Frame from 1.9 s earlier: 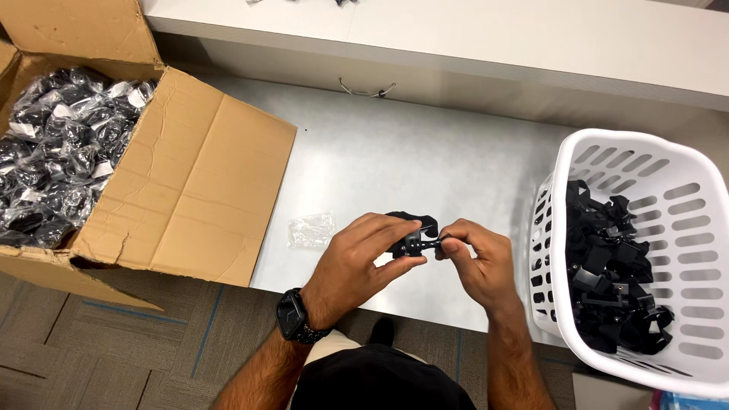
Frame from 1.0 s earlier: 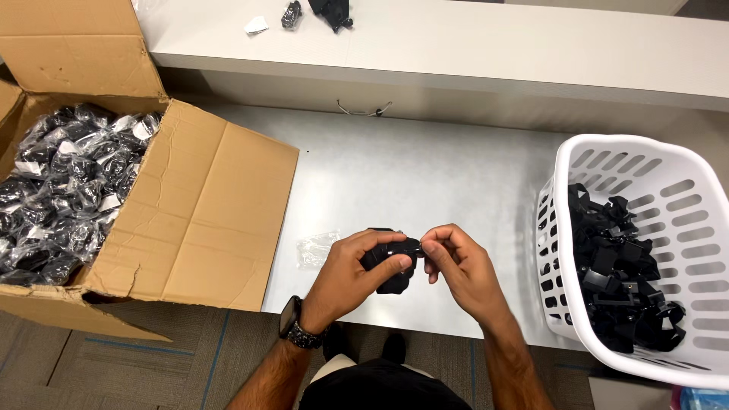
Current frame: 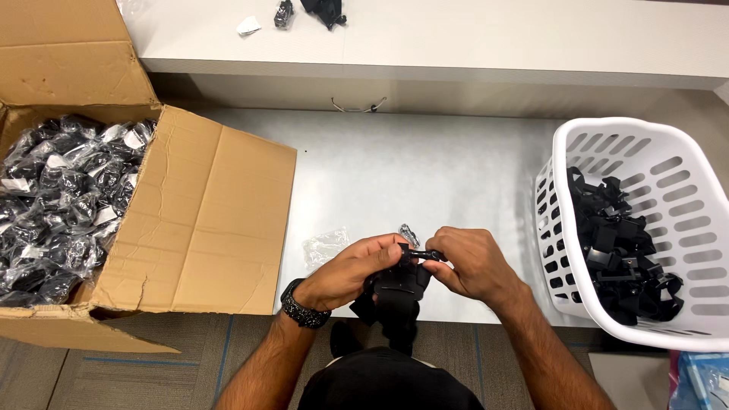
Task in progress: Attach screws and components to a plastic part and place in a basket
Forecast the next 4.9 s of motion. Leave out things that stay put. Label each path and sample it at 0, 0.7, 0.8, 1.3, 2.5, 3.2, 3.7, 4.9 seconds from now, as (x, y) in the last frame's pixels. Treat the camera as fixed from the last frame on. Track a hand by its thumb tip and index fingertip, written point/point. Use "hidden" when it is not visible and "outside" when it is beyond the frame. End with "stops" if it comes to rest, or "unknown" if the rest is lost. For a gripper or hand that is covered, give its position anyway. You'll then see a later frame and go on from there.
black strap with plastic mount: (396, 287) (397, 266) (398, 258) (404, 270) (404, 264) (398, 279) (413, 267) (403, 224)
black thumb screw: (428, 254) (422, 247) (423, 245) (433, 246) (424, 241) (427, 242) (443, 229) (431, 231)
left hand: (396, 248)/(413, 259) (408, 271)/(419, 235) (412, 271)/(423, 231) (414, 277)/(420, 236) (411, 269)/(420, 227) (398, 246)/(420, 259) (395, 228)/(395, 208) (418, 251)/(416, 258)
right hand: (423, 264)/(427, 256) (428, 236)/(435, 263) (428, 231)/(439, 260) (431, 249)/(439, 258) (431, 234)/(425, 260) (429, 245)/(425, 243) (445, 233)/(440, 232) (418, 232)/(435, 212)

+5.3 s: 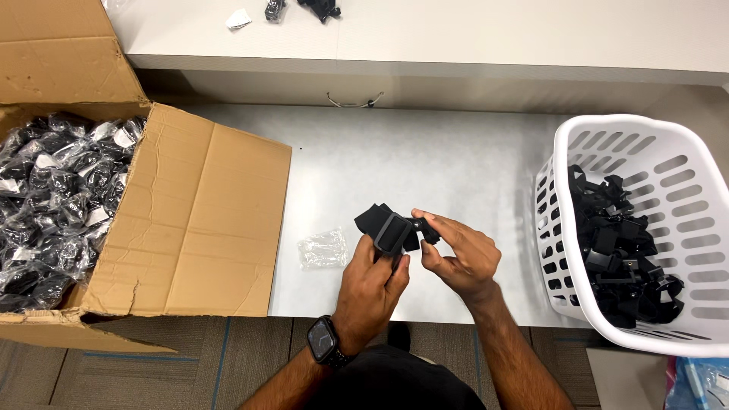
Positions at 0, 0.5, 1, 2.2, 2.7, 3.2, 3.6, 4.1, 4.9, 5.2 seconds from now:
black strap with plastic mount: (391, 230) (371, 215) (367, 198) (371, 255) hidden hidden hidden (383, 280) stops
black phone clamp: hidden hidden (404, 238) (479, 229) (431, 228) (423, 230) (431, 231) (411, 232) (412, 243) (407, 249)
clear plastic wrapper: hidden hidden (403, 236) (479, 227) (428, 227) (419, 229) (426, 230) (408, 230) (408, 240) (406, 246)
left hand: (406, 259)/(402, 261) (385, 236)/(390, 213) (370, 245)/(376, 231) (378, 258)/(365, 254) (397, 228)/(401, 221) (395, 233)/(396, 228) (403, 236)/(402, 235) (378, 222)/(379, 225) (390, 225)/(384, 233) (395, 234)/(391, 233)
right hand: (422, 236)/(427, 217) (395, 255)/(401, 230) (412, 238)/(409, 230) (460, 254)/(463, 247) (433, 239)/(428, 240) (426, 242)/(419, 241) (436, 242)/(427, 242) (414, 259)/(417, 252) (408, 257)/(411, 235) (399, 268)/(411, 232)

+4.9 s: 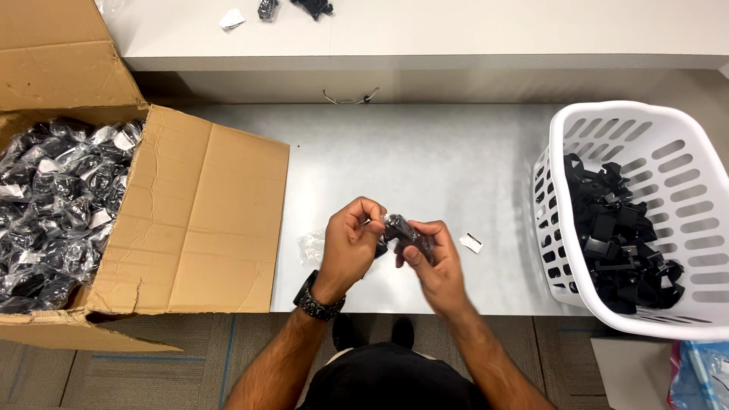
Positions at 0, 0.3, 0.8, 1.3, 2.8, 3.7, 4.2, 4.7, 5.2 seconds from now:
black phone clamp: (409, 235) (405, 240) (404, 245) (408, 251) (387, 246) (400, 226) (399, 234) (398, 224) (399, 225)
clear plastic wrapper: (406, 232) (404, 238) (402, 240) (406, 247) (388, 245) (401, 222) (399, 229) (399, 221) (402, 223)
left hand: (387, 217)/(381, 226) (393, 226)/(388, 225) (397, 236)/(386, 226) (395, 233)/(389, 225) (396, 225)/(397, 235) (395, 222)/(398, 218) (394, 226)/(394, 226) (375, 214)/(381, 213) (373, 235)/(380, 215)
right hand: (407, 249)/(409, 227) (398, 259)/(409, 224) (404, 240)/(413, 232) (413, 235)/(415, 231) (393, 245)/(397, 236) (403, 230)/(405, 225) (399, 234)/(399, 230) (422, 215)/(417, 217) (443, 220)/(446, 215)

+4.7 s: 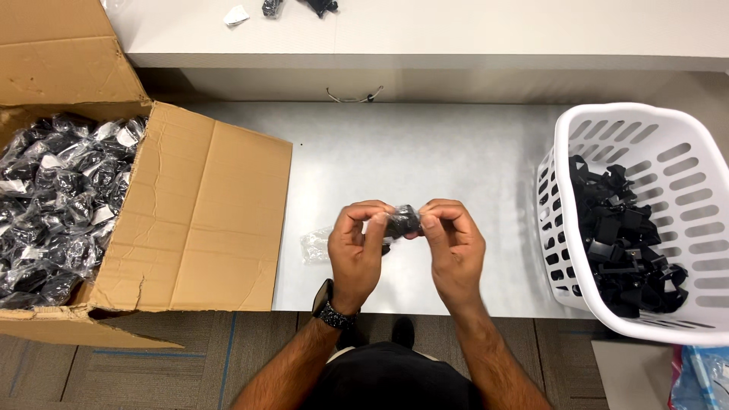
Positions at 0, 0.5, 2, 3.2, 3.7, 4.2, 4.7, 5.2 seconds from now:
black phone clamp: (401, 223) (402, 225) (406, 240) (391, 241) (399, 241) (399, 234) (404, 233) (409, 241)
clear plastic wrapper: (402, 221) (405, 222) (406, 240) (391, 242) (398, 241) (396, 233) (397, 233) (389, 238)
left hand: (378, 213)/(384, 212) (376, 234)/(382, 214) (379, 246)/(371, 229) (356, 220)/(355, 235) (362, 229)/(361, 241) (361, 224)/(363, 222) (361, 222)/(363, 223) (357, 222)/(357, 225)
right hand: (425, 215)/(421, 216) (446, 220)/(449, 214) (435, 246)/(435, 224) (422, 256)/(421, 228) (421, 256)/(428, 222) (428, 243)/(424, 220) (419, 249)/(422, 222) (419, 257)/(424, 230)

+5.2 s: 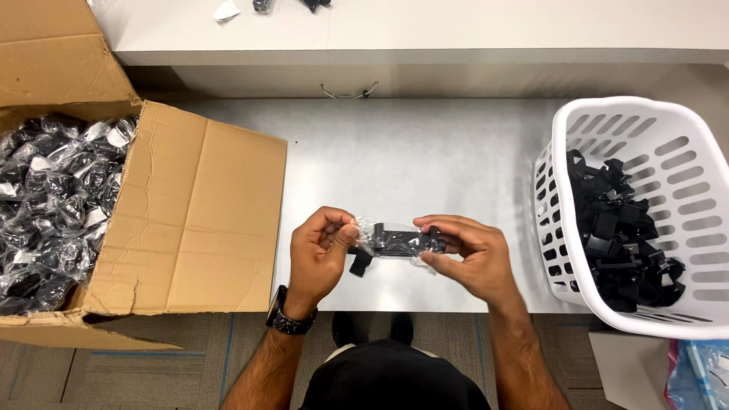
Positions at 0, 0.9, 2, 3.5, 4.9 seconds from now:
black strap with plastic mount: (361, 260) (361, 260) (366, 239) (388, 234) (373, 244)
black phone clamp: (408, 241) (490, 228) (467, 243) (449, 264) (432, 249)
clear plastic wrapper: (387, 239) (311, 204) (427, 208) (418, 213) (418, 213)
left hand: (354, 223)/(355, 226) (262, 197)/(261, 203) (361, 247)/(360, 242) (375, 249)/(373, 252) (387, 243)/(384, 233)
right hand: (418, 258)/(423, 230) (504, 242)/(510, 220) (445, 221)/(449, 216) (422, 243)/(424, 224) (435, 251)/(437, 224)

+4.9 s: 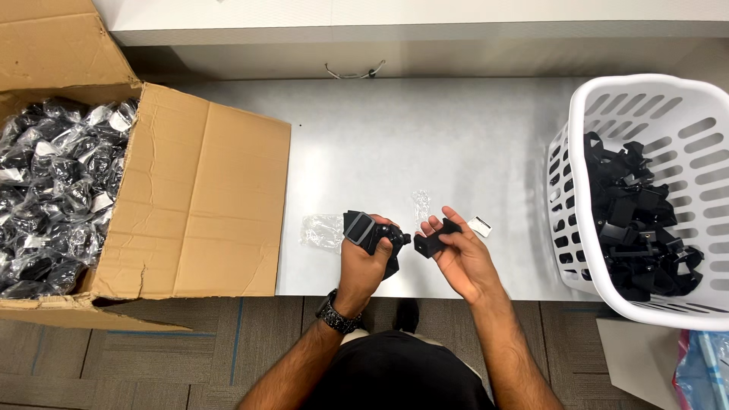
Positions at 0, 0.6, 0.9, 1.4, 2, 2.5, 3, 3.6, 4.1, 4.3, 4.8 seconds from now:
black strap with plastic mount: (375, 237) (375, 240) (370, 234) (367, 227) (386, 249) (375, 238) (368, 233) (366, 232) (365, 226) (370, 229) (361, 222)
black phone clamp: (437, 238) (424, 254) (423, 245) (445, 231) (443, 218) (433, 229) (433, 224) (417, 225) (419, 228) (425, 233) (416, 235)
left hand: (390, 233)/(388, 222) (406, 242)/(406, 220) (404, 239)/(400, 215) (393, 231)/(388, 212) (392, 231)/(397, 222) (396, 234)/(394, 219) (401, 239)/(394, 226) (402, 239)/(391, 228) (400, 233)/(392, 224) (405, 240)/(397, 230) (396, 233)/(391, 225)
right hand: (440, 240)/(443, 212) (398, 244)/(407, 230) (400, 240)/(404, 226) (454, 219)/(445, 190) (457, 209)/(462, 196) (442, 226)/(430, 215) (444, 228)/(429, 210) (424, 237)/(418, 223) (414, 276)/(417, 222) (427, 252)/(414, 222) (418, 241)/(412, 236)

